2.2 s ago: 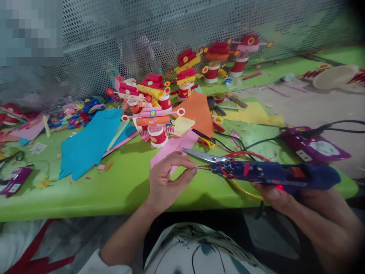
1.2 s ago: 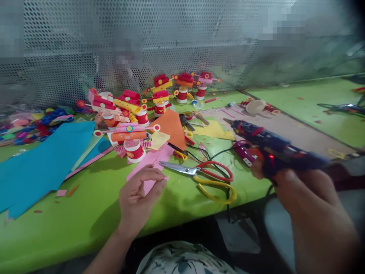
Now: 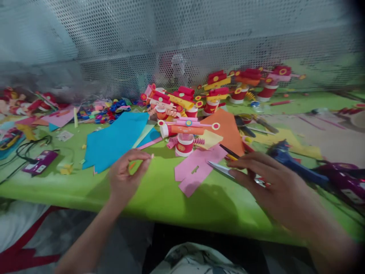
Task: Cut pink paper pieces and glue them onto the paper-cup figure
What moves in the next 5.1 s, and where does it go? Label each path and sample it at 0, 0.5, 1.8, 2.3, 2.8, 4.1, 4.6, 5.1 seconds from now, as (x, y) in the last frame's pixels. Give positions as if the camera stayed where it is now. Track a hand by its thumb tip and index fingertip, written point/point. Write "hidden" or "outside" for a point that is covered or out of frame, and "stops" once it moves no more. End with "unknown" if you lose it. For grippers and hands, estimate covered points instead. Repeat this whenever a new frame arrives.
tiny pink paper cutout: (152, 156) hidden (170, 147) stops
left hand: (149, 160)/(148, 158) (161, 146)/(161, 143) (166, 147)/(166, 146) (168, 146)/(167, 146) (168, 146)/(168, 145) (171, 147)/(171, 141) (172, 149)/(167, 143) (171, 148)/(168, 146)
right hand: (233, 169)/(228, 166) (187, 156)/(186, 157) (175, 147)/(179, 143) stops

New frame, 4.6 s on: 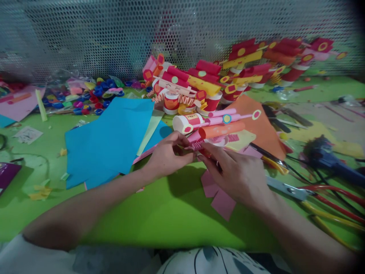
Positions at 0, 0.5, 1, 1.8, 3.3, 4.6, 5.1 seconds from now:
paper-cup figure with pink and orange rolls: (213, 133) (213, 133) (214, 133) (213, 137) (209, 136) stops
tiny pink paper cutout: (197, 153) (196, 153) (194, 150) (195, 153) hidden (189, 155) (187, 157)
left hand: (197, 155)/(188, 147) (196, 154)/(190, 151) (185, 151)/(195, 150) (199, 154)/(198, 145) (204, 153)/(197, 147) (184, 159)/(186, 154) (180, 166)/(177, 154)
right hand: (204, 153)/(203, 145) (203, 154)/(203, 145) (203, 154)/(203, 146) (221, 153)/(224, 150) (208, 154)/(220, 162) (211, 156)/(214, 150) (254, 162)/(255, 154)

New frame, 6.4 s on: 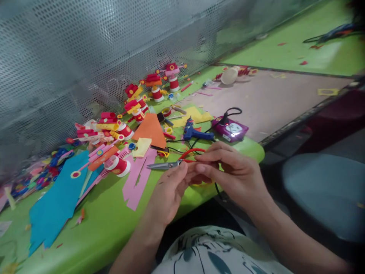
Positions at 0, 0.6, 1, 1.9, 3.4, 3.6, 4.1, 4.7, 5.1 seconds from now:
pink paper strip: (140, 181) (140, 181) (140, 181) (143, 184) (138, 171) (138, 170) (138, 167) (143, 170) (145, 172)
left hand: (189, 162)/(205, 166) (166, 247)/(165, 245) (119, 225)/(120, 217) (132, 215)/(138, 208) (104, 182)/(125, 181) (119, 184)/(132, 180) (124, 178)/(136, 181) (129, 178)/(139, 190) (131, 179)/(139, 190)

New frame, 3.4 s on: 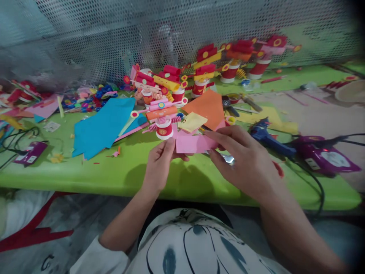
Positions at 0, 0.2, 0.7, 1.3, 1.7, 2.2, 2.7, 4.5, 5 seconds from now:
scissors with red and yellow handles: (230, 160) (230, 160) (230, 160) (230, 160) (230, 160) (230, 160) (230, 160) (246, 189) (241, 188)
pink paper strip: (194, 143) (193, 142) (197, 140) (202, 145) (200, 148) (199, 147) (195, 141) (200, 130) (206, 134)
left hand: (174, 136)/(187, 146) (188, 146)/(194, 149) (192, 144)/(198, 152) (197, 147)/(197, 162) (199, 148)/(197, 162) (200, 155)/(199, 157) (189, 149)/(186, 148) (208, 138)/(205, 142) (213, 142)/(211, 141)
right hand: (213, 147)/(204, 134) (210, 148)/(202, 134) (219, 158)/(207, 152) (210, 159)/(208, 158) (208, 154)/(206, 142) (207, 151)/(204, 142) (250, 174)/(244, 164) (248, 216)/(236, 186) (237, 207)/(226, 183)

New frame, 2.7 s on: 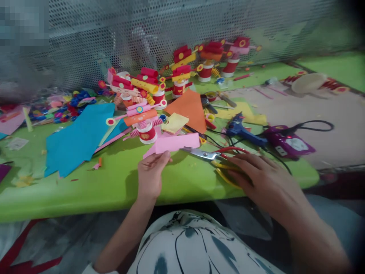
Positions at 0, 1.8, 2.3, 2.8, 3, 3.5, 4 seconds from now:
scissors with red and yellow handles: (216, 158) (227, 184) (222, 184) stops
pink paper strip: (177, 142) (178, 132) (183, 135) (184, 135) (183, 135) stops
left hand: (171, 152)/(168, 151) (186, 140)/(185, 144) (191, 143)/(190, 142) (194, 145)/(190, 143) (188, 144)/(186, 143) (189, 144)/(190, 146) (188, 144)/(190, 148)
right hand: (231, 168)/(225, 159) (232, 210)/(220, 182) (222, 204)/(211, 180) (221, 201)/(215, 178) (219, 205)/(212, 180) (221, 205)/(211, 179) (219, 201)/(215, 178)

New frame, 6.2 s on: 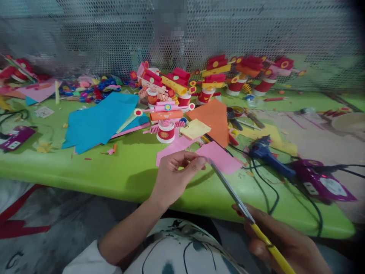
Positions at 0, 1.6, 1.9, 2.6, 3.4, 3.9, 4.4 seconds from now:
small pink paper snippet: (207, 161) (205, 163) (200, 160) (210, 166) stops
left hand: (207, 156)/(207, 161) (208, 162)/(204, 168) (201, 158)/(199, 161) (211, 165)/(206, 171) (217, 167)/(207, 175) (214, 165)/(208, 172) (217, 164)/(208, 173)

